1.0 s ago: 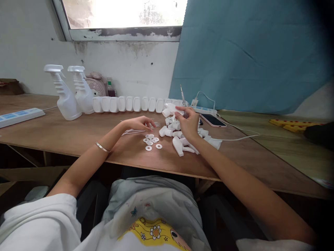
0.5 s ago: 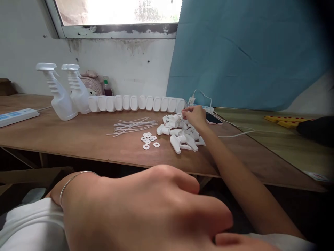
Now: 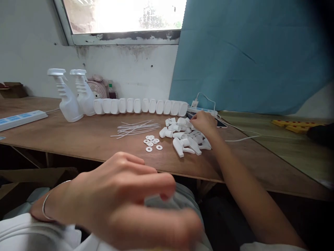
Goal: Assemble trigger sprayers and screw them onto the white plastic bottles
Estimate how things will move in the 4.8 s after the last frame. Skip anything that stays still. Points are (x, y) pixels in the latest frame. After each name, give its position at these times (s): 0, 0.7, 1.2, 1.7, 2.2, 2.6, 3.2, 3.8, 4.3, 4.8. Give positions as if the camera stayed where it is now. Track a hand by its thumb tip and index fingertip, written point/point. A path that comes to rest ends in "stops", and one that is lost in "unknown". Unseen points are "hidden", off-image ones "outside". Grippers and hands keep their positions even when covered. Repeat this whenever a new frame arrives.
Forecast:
white plastic bottle: (87, 100) (87, 100) (83, 97) (85, 95) (85, 91) (152, 80) (161, 110) (158, 108) (157, 108) (145, 118)
white trigger sprayer: (79, 74) (79, 74) (76, 73) (78, 73) (85, 56) (204, 60) (212, 112) (207, 113) (204, 114) (192, 115)
small clear-handled screwdriver: (177, 117) (158, 124) (157, 129) (158, 129) (160, 135) (162, 140) stops
left hand: (158, 214)/(174, 210) (81, 113)/(75, 111) (90, 106)/(86, 106) (103, 103)/(95, 109) (88, 103)/(77, 107) (133, 101)/(127, 91) (145, 119)/(141, 101) (134, 103)/(142, 102) (140, 111)/(136, 99) (125, 108)/(130, 115)
right hand: (193, 121)/(192, 121) (158, 130)/(160, 133) (156, 135)/(160, 138) (157, 134)/(160, 138) (162, 138)/(160, 140) (160, 119)/(162, 113) (203, 100)/(191, 102) (195, 102)/(187, 103) (193, 103)/(188, 106) (181, 105)/(174, 112)

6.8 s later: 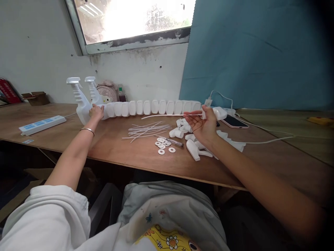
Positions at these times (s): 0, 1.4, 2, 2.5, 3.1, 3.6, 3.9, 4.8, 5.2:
white trigger sprayer: (219, 113) (150, 115) (142, 128) (135, 118) (126, 106) (140, 113) (148, 117) (151, 124) (152, 127)
small clear-handled screwdriver: (174, 142) (174, 142) (174, 142) (174, 142) (174, 142) (174, 142) (176, 139) (173, 129) (168, 131)
thin white dip tube: (171, 115) hidden (178, 109) (170, 118) (150, 126) hidden hidden hidden hidden
left hand: (107, 107)/(102, 109) (146, 99)/(158, 109) (153, 117)/(154, 118) unknown
right hand: (203, 105)/(197, 111) (163, 113)/(158, 113) (154, 119)/(153, 123) (148, 120)/(149, 128) (133, 127)/(130, 129) (176, 136)/(178, 137) (175, 136)/(176, 136) (174, 131)/(171, 128) (169, 137)/(168, 138)

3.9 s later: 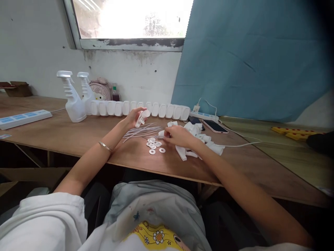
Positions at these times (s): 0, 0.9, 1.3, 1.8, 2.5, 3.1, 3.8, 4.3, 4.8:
white trigger sprayer: (142, 117) (145, 124) (146, 128) (147, 128) (147, 130) (148, 130) (149, 130) (147, 128) (146, 131)
small clear-handled screwdriver: (167, 139) (165, 129) (160, 131) (162, 130) (170, 125) (172, 125) (168, 128) (173, 122) (173, 123)
right hand: (166, 137)/(167, 137) (166, 132)/(163, 129) (161, 137)/(160, 138) (162, 134)/(162, 134) (165, 126)/(170, 123) (168, 126)/(173, 123) (163, 130)/(167, 132) (169, 121)/(178, 121) (170, 121)/(180, 120)

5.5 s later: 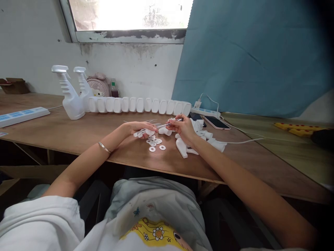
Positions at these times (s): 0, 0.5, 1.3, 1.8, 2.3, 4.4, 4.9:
white plastic bottle: (73, 103) (73, 103) (73, 103) (73, 103) (73, 103) (56, 80) (159, 91)
white trigger sprayer: (145, 132) (145, 129) (147, 122) (155, 119) (178, 122) hidden hidden
white trigger sprayer: (60, 70) (60, 70) (60, 70) (60, 70) (60, 70) (23, 32) (205, 105)
small clear-handled screwdriver: (171, 123) (169, 125) (170, 127) (199, 109) (206, 106) (171, 147) (171, 147)
left hand: (157, 130)/(157, 133) (155, 127)/(155, 127) (148, 119)/(150, 117) (156, 117)/(153, 114) (182, 125)/(178, 119) (67, 98)/(58, 99) (146, 102)/(147, 91)
right hand: (168, 120)/(177, 119) (170, 121)/(176, 120) (169, 125)/(177, 120) (198, 105)/(210, 105) (211, 104)/(220, 107) (166, 125)/(167, 120) (202, 97)/(193, 104)

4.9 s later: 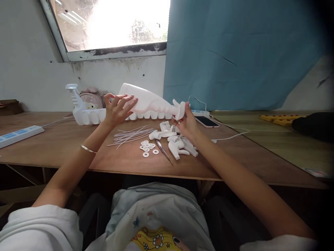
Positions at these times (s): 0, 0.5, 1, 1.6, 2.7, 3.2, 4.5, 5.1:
white plastic bottle: (145, 100) (136, 104) (140, 111) (139, 119) (136, 113) (146, 111) (163, 115) (162, 116)
white trigger sprayer: (180, 110) (171, 116) (175, 112) (173, 111) (192, 104) (243, 108) (234, 106) (177, 110)
thin white dip tube: hidden hidden hidden hidden (171, 104) (212, 96) (200, 95) (154, 113)
left hand: (135, 111)/(135, 101) (127, 112)/(127, 105) (135, 123)/(127, 101) (124, 108)/(127, 112) (125, 109)/(128, 116) (143, 108)/(135, 108) (154, 117)/(147, 115) (151, 124)/(151, 117)
right hand: (184, 101)/(179, 108) (168, 114)/(169, 113) (173, 110)/(174, 112) (170, 111)/(172, 115) (185, 104)/(186, 105) (236, 107)/(236, 106) (225, 105)/(226, 104) (168, 110)/(171, 112)

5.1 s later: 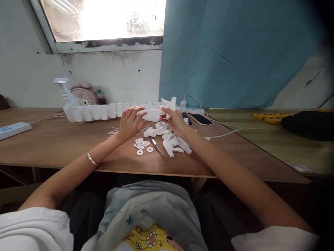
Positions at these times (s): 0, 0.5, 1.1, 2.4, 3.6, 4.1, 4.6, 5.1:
white trigger sprayer: (170, 106) (151, 119) (152, 121) (159, 110) hidden (188, 109) (184, 102) (177, 103)
thin white dip tube: (148, 110) (116, 126) (120, 127) (126, 117) (131, 130) hidden hidden hidden
left hand: (145, 121)/(145, 114) (145, 124)/(143, 124) (143, 125)/(144, 128) (150, 118)/(153, 118) (145, 123)/(146, 120) (136, 131)/(137, 121) (135, 130)/(136, 127) (135, 130)/(136, 127)
right hand: (162, 107)/(165, 109) (144, 123)/(148, 119) (142, 127)/(149, 121) (150, 117)/(155, 109) unknown

